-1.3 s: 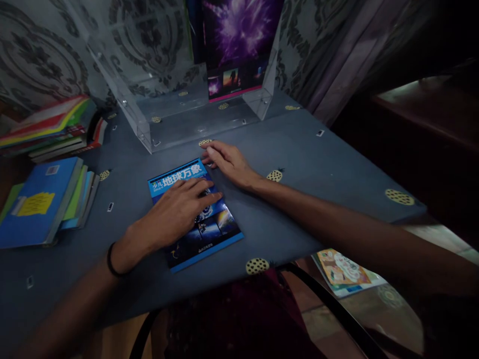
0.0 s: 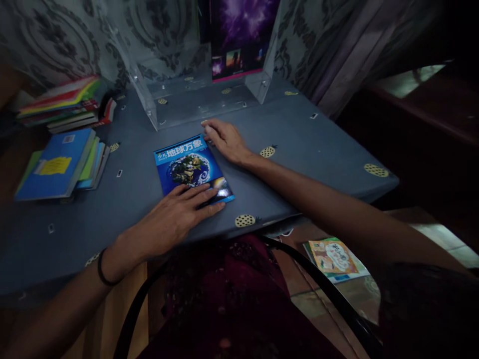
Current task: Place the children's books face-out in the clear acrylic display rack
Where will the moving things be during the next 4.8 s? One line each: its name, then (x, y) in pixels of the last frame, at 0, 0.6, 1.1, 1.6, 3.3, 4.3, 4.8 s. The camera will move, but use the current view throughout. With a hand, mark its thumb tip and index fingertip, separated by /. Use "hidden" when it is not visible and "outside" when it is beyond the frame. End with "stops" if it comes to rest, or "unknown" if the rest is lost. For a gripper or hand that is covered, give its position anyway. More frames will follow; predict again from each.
dark blue book with Earth cover: (192, 177) (192, 177) (196, 175) (196, 162) outside (247, 2) outside
left hand: (193, 213)/(225, 206) (148, 217)/(162, 200) (159, 173)/(151, 157) (173, 146)/(174, 140) outside (203, 16)/(203, 17) outside
right hand: (203, 126)/(199, 129) (200, 164)/(195, 152) (199, 173)/(193, 158) (211, 143)/(211, 141) outside outside outside

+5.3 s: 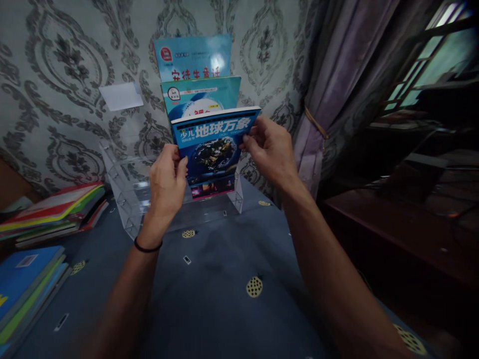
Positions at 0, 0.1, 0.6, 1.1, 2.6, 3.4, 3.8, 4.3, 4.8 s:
dark blue book with Earth cover: (214, 149) (214, 150) (213, 160) (215, 167) (214, 166) stops
left hand: (188, 155)/(185, 157) (188, 156)/(185, 158) (186, 163)/(185, 165) (189, 169)/(191, 170) (190, 172)/(189, 175) (188, 172)/(187, 173) stops
right hand: (235, 135)/(235, 127) (237, 135)/(235, 130) (237, 146)/(234, 142) (240, 155)/(239, 155) (236, 159)/(231, 159) (236, 160)/(230, 158) (236, 160)/(231, 159) (235, 161)/(231, 158) (227, 161)/(228, 151)

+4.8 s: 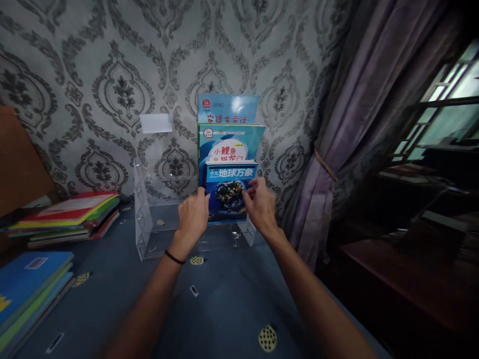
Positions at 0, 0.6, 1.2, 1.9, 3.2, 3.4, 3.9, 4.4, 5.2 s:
left hand: (208, 196)/(204, 196) (189, 194)/(199, 188) (199, 196)/(208, 189) (202, 201)/(207, 188) (197, 199)/(204, 189) (196, 200)/(203, 192) (206, 202)/(204, 198) stops
right hand: (244, 192)/(246, 183) (235, 195)/(232, 183) (234, 196)/(232, 184) (243, 191)/(244, 185) (246, 189)/(244, 186) (248, 188)/(245, 184) (247, 191)/(244, 190) stops

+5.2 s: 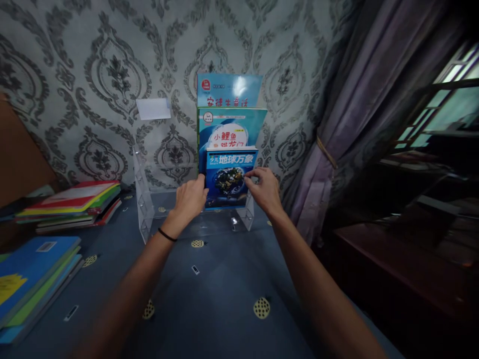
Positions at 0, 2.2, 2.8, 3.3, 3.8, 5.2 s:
light blue book with yellow patch: (19, 277) outside (110, 334) (147, 319) (176, 304) (184, 300)
left hand: (205, 190)/(204, 184) outside outside (124, 285)/(129, 274) (132, 272)/(140, 269) (129, 284)/(145, 262)
right hand: (247, 178)/(244, 177) (236, 204)/(237, 204) (130, 319)/(130, 312) (166, 310)/(166, 272) (180, 277)/(174, 278) unknown

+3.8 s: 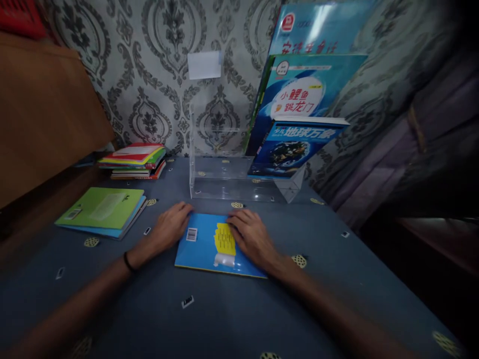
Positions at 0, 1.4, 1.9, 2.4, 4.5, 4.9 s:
left hand: (188, 215)/(193, 215) (184, 224)/(195, 212) (183, 228)/(193, 219) (188, 228)/(193, 223) (202, 226)/(211, 227) (210, 226)/(226, 218)

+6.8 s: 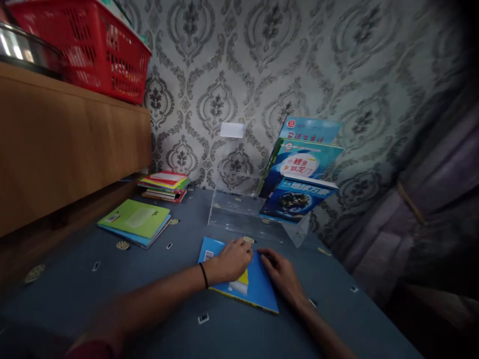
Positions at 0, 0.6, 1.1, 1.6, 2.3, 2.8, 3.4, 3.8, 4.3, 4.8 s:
left hand: (246, 258)/(249, 256) (240, 253)/(254, 253) (244, 253)/(258, 253) (248, 256)/(261, 257) (250, 272)/(273, 285) (248, 295)/(276, 314) (213, 300)/(240, 302) (182, 289)/(205, 286) (180, 292)/(200, 286) (178, 296)/(201, 287)
right hand: (261, 255)/(254, 251) (264, 255)/(257, 250) (267, 257)/(260, 247) (268, 255)/(260, 248) (268, 257)/(261, 249) (267, 255)/(258, 248) (260, 257)/(254, 251) (260, 258)/(254, 253) (207, 301)/(194, 277) (201, 280)/(192, 262)

